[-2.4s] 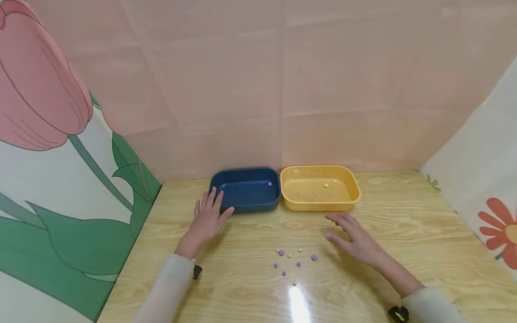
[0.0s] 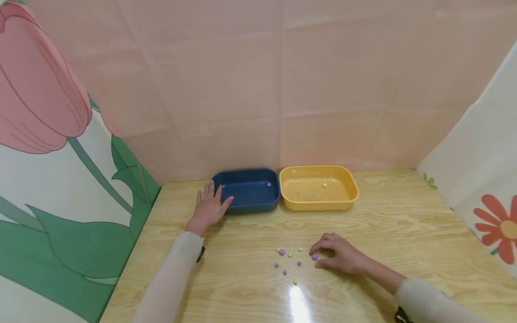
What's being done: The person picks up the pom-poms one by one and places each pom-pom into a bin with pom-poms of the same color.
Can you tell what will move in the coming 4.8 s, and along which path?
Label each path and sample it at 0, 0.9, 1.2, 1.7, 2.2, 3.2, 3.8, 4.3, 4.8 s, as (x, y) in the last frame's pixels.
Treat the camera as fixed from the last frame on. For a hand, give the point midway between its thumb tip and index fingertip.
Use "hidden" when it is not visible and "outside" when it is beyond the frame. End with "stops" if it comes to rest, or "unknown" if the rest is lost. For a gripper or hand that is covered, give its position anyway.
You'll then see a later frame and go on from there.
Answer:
large purple pom-pom: (314, 257) (311, 248) (308, 242) (302, 233) (296, 223) (283, 206) (276, 197) (272, 190) (267, 185)
right hand: (323, 260) (319, 250) (317, 244) (310, 234) (304, 225) (291, 208) (283, 199) (279, 191) (274, 185)

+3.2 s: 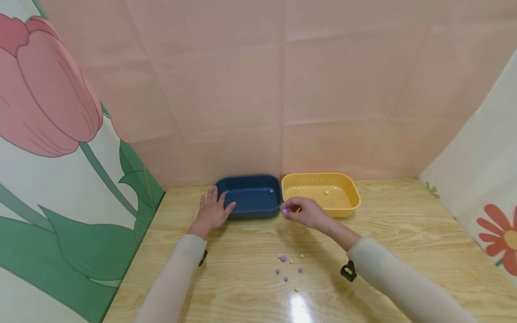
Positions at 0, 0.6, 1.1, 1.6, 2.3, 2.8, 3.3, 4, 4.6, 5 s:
large purple pom-pom: (285, 212) (278, 202) (274, 195) (270, 190) (256, 201) (247, 209) stops
right hand: (292, 213) (285, 204) (281, 196) (276, 191) (274, 187) (275, 189) (278, 197) (287, 214) (299, 232) (305, 245)

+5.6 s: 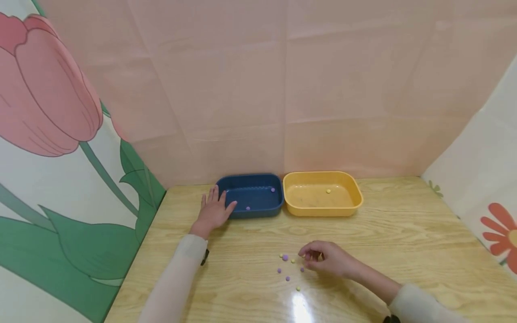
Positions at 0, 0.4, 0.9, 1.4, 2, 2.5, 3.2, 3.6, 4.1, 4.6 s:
small purple pom-pom: (302, 269) (302, 269) (302, 269) (303, 269) (302, 267) (297, 256) (290, 243) (285, 234) (280, 223) (275, 212)
right hand: (312, 261) (313, 267) (311, 271) (310, 273) (309, 270) (306, 258) (297, 244) (292, 235) (288, 224) (283, 212)

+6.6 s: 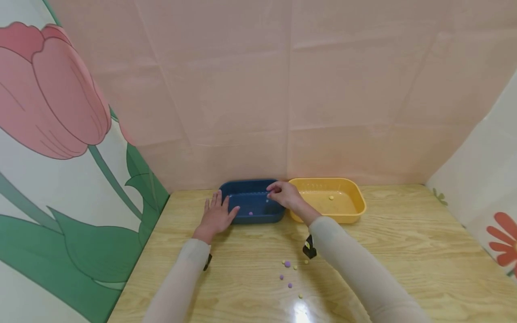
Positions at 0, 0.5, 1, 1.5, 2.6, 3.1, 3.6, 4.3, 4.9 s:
right hand: (277, 194) (278, 192) (283, 201) (286, 219) (294, 257) (298, 268) (299, 276) (299, 285) (296, 286)

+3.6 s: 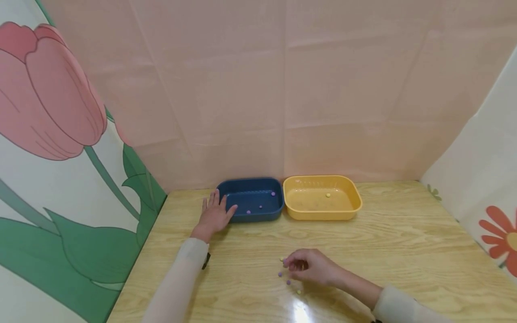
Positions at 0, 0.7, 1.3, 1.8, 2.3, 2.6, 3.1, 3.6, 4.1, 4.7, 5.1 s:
small purple pom-pom: (288, 282) (288, 282) (288, 282) (288, 280) (288, 268) (288, 260) (286, 248) (281, 234) (277, 219) (274, 205) (272, 199)
right hand: (297, 273) (297, 282) (295, 283) (296, 282) (298, 271) (298, 263) (296, 251) (290, 236) (285, 221) (281, 205) (280, 200)

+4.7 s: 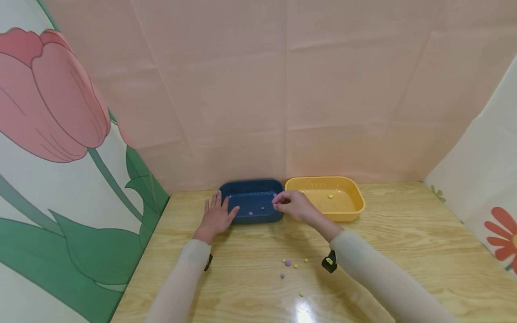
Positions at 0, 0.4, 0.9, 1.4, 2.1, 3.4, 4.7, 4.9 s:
small purple pom-pom: (275, 206) (273, 200) (271, 195) (257, 210) stops
right hand: (283, 206) (282, 201) (282, 195) (283, 193) (286, 199) (295, 235) (296, 261) (297, 262)

